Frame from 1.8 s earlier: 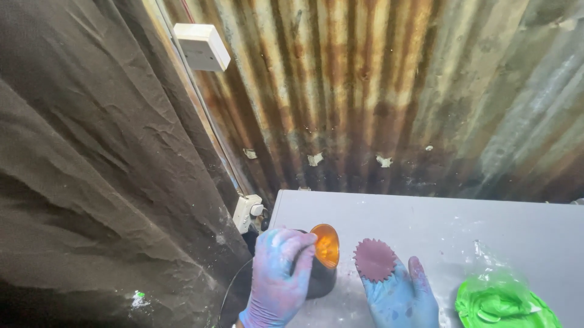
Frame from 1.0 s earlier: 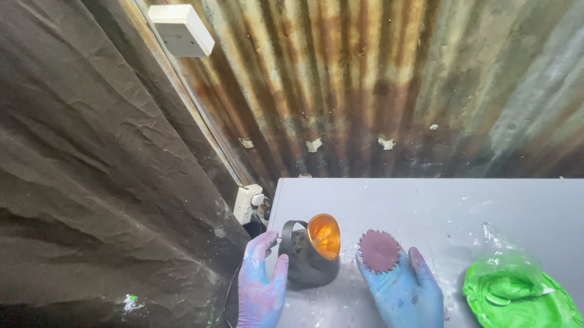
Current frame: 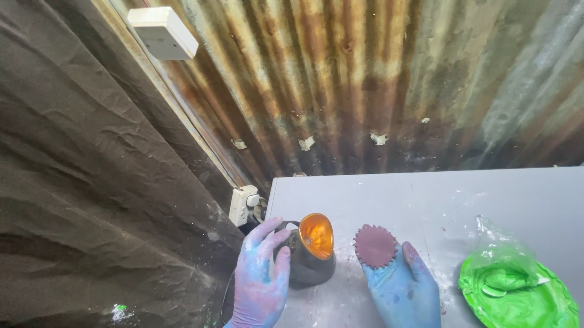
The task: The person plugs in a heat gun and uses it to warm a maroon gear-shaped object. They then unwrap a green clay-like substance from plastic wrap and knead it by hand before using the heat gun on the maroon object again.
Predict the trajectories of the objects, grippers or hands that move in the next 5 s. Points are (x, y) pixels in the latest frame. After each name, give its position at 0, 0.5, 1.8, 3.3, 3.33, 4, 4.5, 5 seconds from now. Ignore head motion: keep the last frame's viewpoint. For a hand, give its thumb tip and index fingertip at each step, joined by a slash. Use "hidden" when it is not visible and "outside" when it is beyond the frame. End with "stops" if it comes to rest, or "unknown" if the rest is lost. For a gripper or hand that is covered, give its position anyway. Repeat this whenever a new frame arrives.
maroon gear-shaped piece: (375, 246) (382, 246) (388, 249) (381, 249) (381, 248) (379, 250) (387, 251) (385, 253)
left hand: (286, 250)/(290, 233) (329, 262)/(317, 241) (309, 262)/(303, 244) (314, 265)/(309, 244) (314, 264)/(309, 242) (315, 270)/(309, 241) (314, 263)/(314, 239) (327, 238)/(316, 243)
right hand: (407, 245)/(382, 229) (416, 247)/(389, 231) (424, 250)/(395, 235) (417, 249)/(385, 234) (417, 249)/(384, 234) (415, 249)/(383, 235) (422, 251)/(391, 236) (417, 253)/(389, 239)

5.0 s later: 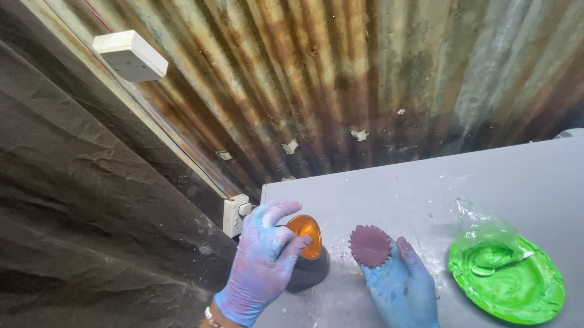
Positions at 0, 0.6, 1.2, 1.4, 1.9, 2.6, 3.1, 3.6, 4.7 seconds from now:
maroon gear-shaped piece: (370, 246) (370, 273) (367, 277) stops
green clay in clear plastic wrap: (493, 246) (493, 246) (493, 246) (493, 246) (490, 246) (484, 239) (480, 236) (491, 237) (481, 246)
green plate: (506, 274) (506, 274) (506, 274) (506, 274) (506, 274) (487, 265) (474, 262) (490, 276) (490, 276)
left hand: (308, 238)/(298, 244) (265, 252)/(264, 227) (264, 259)/(264, 239) (257, 258)/(255, 246) (321, 289)/(326, 275) (323, 296)/(329, 285) outside/(465, 320) outside/(468, 315) (480, 257)/(468, 244)
right hand: (401, 242)/(373, 231) (372, 258)/(375, 252) (376, 262)/(383, 250) (399, 267)/(405, 249) (517, 273)/(500, 255) (498, 261)/(494, 245) (492, 262)/(491, 241) (503, 251)/(501, 236) (494, 265)/(496, 251)

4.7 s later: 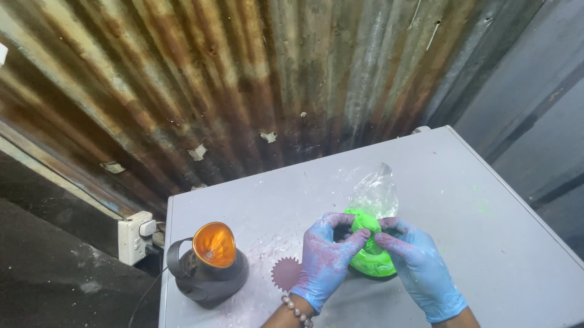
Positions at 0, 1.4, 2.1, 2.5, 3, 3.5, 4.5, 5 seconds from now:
green clay in clear plastic wrap: (368, 223) (365, 227) (366, 230) (361, 226) (363, 223) (356, 224) (357, 228) (362, 233)
left hand: (368, 233)/(359, 223) (365, 232)/(360, 223) (360, 240)/(356, 223) (355, 235)/(354, 225) (359, 234)/(362, 224) (347, 231)/(351, 236) (352, 234)/(349, 235) (364, 243)/(364, 242)
right hand: (378, 237)/(379, 226) (367, 235)/(364, 231) (363, 247)/(369, 222) (371, 249)/(383, 208) (369, 242)/(366, 235) (366, 242)/(361, 234) (374, 243)/(373, 241) (371, 245)/(363, 246)

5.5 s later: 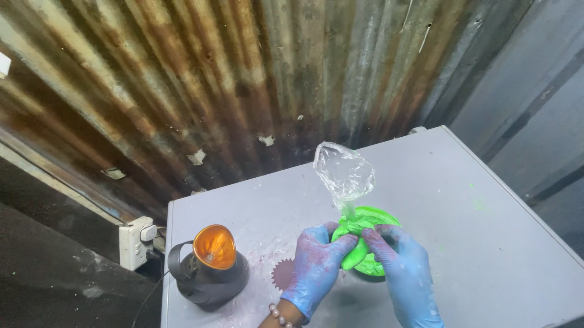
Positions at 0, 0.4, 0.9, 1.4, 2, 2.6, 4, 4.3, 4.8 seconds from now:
green clay in clear plastic wrap: (352, 231) (356, 233) (350, 236) (359, 232) (353, 231) (349, 227) (337, 247) (328, 244) (328, 242)
left hand: (355, 236)/(358, 235) (361, 241)/(359, 248) (345, 236)/(347, 243) (353, 234)/(352, 240) (348, 254)/(340, 260) (351, 246)/(336, 257) (348, 254)/(342, 267) (335, 245)/(334, 260) (343, 247)/(346, 254)
right hand: (369, 233)/(366, 237) (366, 234)/(362, 233) (359, 242)/(352, 236) (357, 255)/(353, 258) (355, 257)/(349, 257) (355, 255)/(355, 263) (362, 265)/(362, 267) (353, 257)/(349, 257) (352, 254)/(349, 259)

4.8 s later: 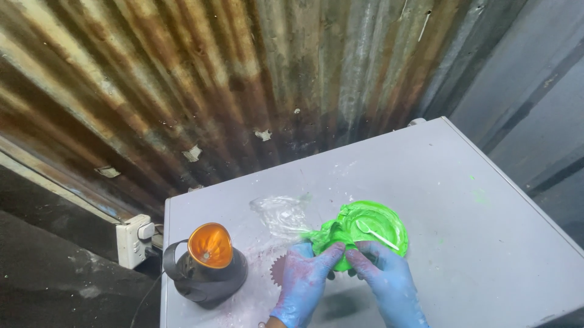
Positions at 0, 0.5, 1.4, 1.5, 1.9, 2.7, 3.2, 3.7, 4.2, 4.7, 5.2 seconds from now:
green clay in clear plastic wrap: (327, 240) (329, 242) (335, 234) (336, 234) (332, 235) (337, 236) (340, 236) (345, 245) (352, 256) (353, 256) (374, 245)
left hand: (342, 245)/(345, 252) (344, 243)/(348, 247) (345, 249)/(346, 255) (341, 250)/(340, 256) (331, 246)/(322, 258) (334, 251)/(329, 261) (341, 255)/(340, 260) (321, 251)/(323, 242) (355, 255)/(357, 244) (347, 247)/(347, 236) (284, 265)/(293, 257)
right hand: (352, 251)/(349, 256) (356, 255)/(358, 259) (357, 255)/(359, 265) (358, 255)/(363, 265) (345, 260)/(341, 255) (346, 262)/(343, 259) (355, 250)/(351, 242) (357, 249)/(369, 269) (358, 267)/(366, 262) (359, 256)/(364, 249) (383, 227)/(380, 220)

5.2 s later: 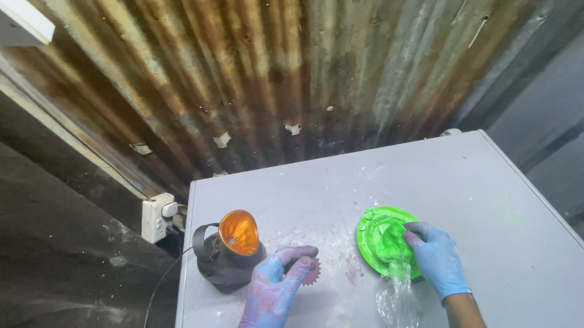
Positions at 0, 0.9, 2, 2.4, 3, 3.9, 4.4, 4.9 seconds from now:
maroon gear-shaped piece: (308, 271) (308, 271) (299, 276) (297, 276) (299, 282) (307, 282) stops
left hand: (307, 260)/(316, 252) (227, 274)/(241, 292) (307, 303)/(295, 278) (302, 310)/(297, 281) (302, 312)/(297, 281) (301, 272)/(299, 255) (307, 268)/(306, 248) (314, 265)/(318, 242)
right hand: (407, 234)/(404, 227) (326, 248)/(329, 251) (309, 256)/(309, 246) (308, 273)/(309, 260) (310, 270)/(309, 267) (327, 270)/(327, 270) (331, 264)/(309, 267) (336, 262)/(305, 261)

